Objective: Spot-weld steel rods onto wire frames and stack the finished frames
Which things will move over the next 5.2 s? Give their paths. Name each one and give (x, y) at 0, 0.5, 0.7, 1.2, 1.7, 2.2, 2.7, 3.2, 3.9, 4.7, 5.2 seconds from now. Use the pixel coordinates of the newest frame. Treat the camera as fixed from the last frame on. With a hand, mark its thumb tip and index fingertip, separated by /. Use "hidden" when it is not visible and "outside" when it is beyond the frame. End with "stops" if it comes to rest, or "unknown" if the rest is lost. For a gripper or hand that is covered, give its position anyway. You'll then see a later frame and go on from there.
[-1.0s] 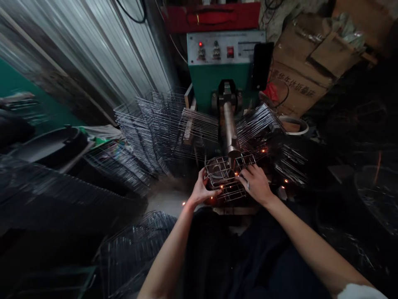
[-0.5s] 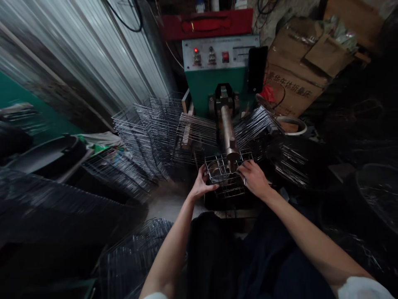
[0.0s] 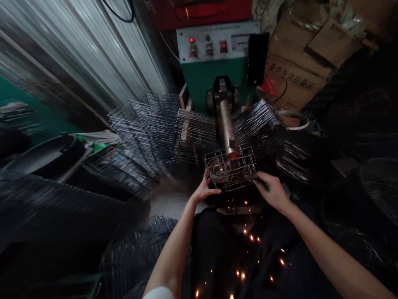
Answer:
wire grid basket frame: (230, 169) (238, 197) (236, 201) (241, 192) (240, 191) (239, 184) (235, 176) (232, 172) (236, 186) (241, 205) (242, 191)
left hand: (220, 191)/(209, 166) (220, 211)/(215, 181) (227, 209)/(222, 178) (233, 204)/(224, 176) (234, 203)/(224, 176) (233, 194)/(222, 169) (232, 183)/(220, 160) (229, 173)/(217, 146) (217, 205)/(208, 178) (233, 218)/(228, 183) (235, 204)/(227, 172)
right hand: (253, 180)/(249, 180) (265, 197)/(265, 197) (250, 208)/(245, 208) (248, 202)/(237, 197) (249, 201)/(235, 196) (247, 191)/(235, 187) (240, 178)/(240, 178) (241, 170)/(239, 171) (277, 213)/(266, 201) (244, 212)/(238, 206) (250, 199)/(239, 194)

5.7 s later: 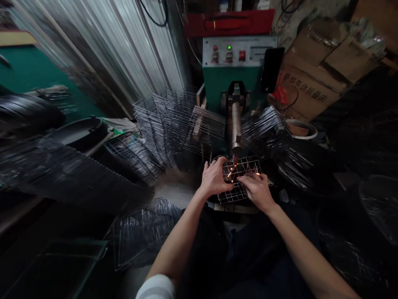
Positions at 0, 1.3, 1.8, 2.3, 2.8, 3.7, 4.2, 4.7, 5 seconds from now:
wire grid basket frame: (239, 179) (231, 168) (229, 169) (232, 167) (243, 198) (246, 198) (242, 190) (240, 185) (238, 181)
left hand: (233, 187)/(228, 161) (227, 169)/(225, 143) (221, 174)/(213, 142) (217, 185)/(210, 164) (218, 211)/(216, 183) (240, 206)/(238, 175) (236, 198)/(231, 167) (235, 194)/(227, 162) (235, 188)/(227, 158)
right hand: (244, 184)/(236, 180) (244, 167)/(243, 165) (268, 176)/(268, 170) unknown

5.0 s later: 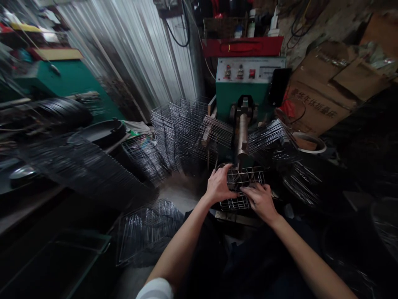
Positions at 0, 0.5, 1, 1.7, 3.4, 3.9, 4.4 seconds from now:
wire grid basket frame: (241, 188) (240, 183) (239, 178) (237, 175) (242, 192) (247, 216) (251, 243)
left hand: (237, 194)/(232, 164) (237, 186)/(231, 158) (235, 179)/(231, 152) (230, 161)/(227, 152) (148, 200)/(135, 188) unknown
right hand: (248, 193)/(239, 188) (245, 183)/(245, 182) (249, 176)/(250, 176) (256, 156)/(255, 156) (263, 176)/(261, 175) unknown

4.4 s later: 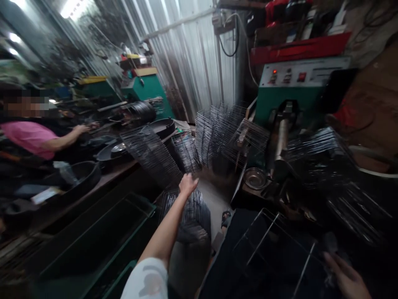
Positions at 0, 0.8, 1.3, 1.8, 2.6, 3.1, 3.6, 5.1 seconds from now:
wire grid basket frame: (280, 253) (277, 247) (277, 247) (277, 247) (277, 271) (280, 276) (286, 275) (276, 264)
narrow wire frame piece: (188, 172) (228, 143) (222, 178) (221, 201) (249, 230) (242, 246) hidden hidden
square wire ring: hidden hidden hidden (330, 150) (340, 181) (303, 297) (302, 292) (280, 270)
left hand: (199, 178)/(194, 175) (238, 135)/(237, 135) (223, 180)/(225, 178) (220, 206)/(219, 204) (250, 242)/(253, 228) (242, 231)/(252, 232) (254, 248)/(253, 245) (251, 234)/(251, 219)
right hand: (322, 250)/(321, 254) (352, 158)/(353, 154) (354, 148)/(352, 146) (351, 157)/(345, 152) (377, 216)/(362, 205) (366, 276)/(351, 255) unknown

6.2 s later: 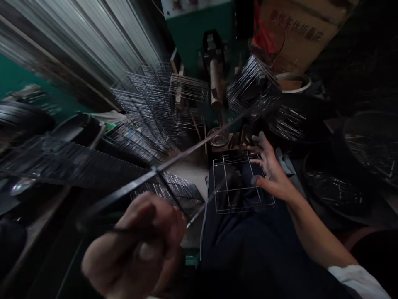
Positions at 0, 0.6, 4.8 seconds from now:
right hand: (255, 179)/(263, 134) (266, 172)/(261, 159) (306, 116)/(304, 120)

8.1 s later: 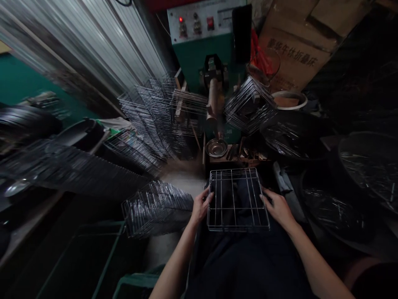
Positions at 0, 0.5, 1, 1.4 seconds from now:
left hand: (214, 193)/(213, 187) (214, 193)/(212, 184) (218, 234)/(212, 209) (212, 224)/(211, 210)
right hand: (261, 195)/(258, 186) (264, 202)/(259, 191) (267, 227)/(265, 203) (265, 228)/(262, 205)

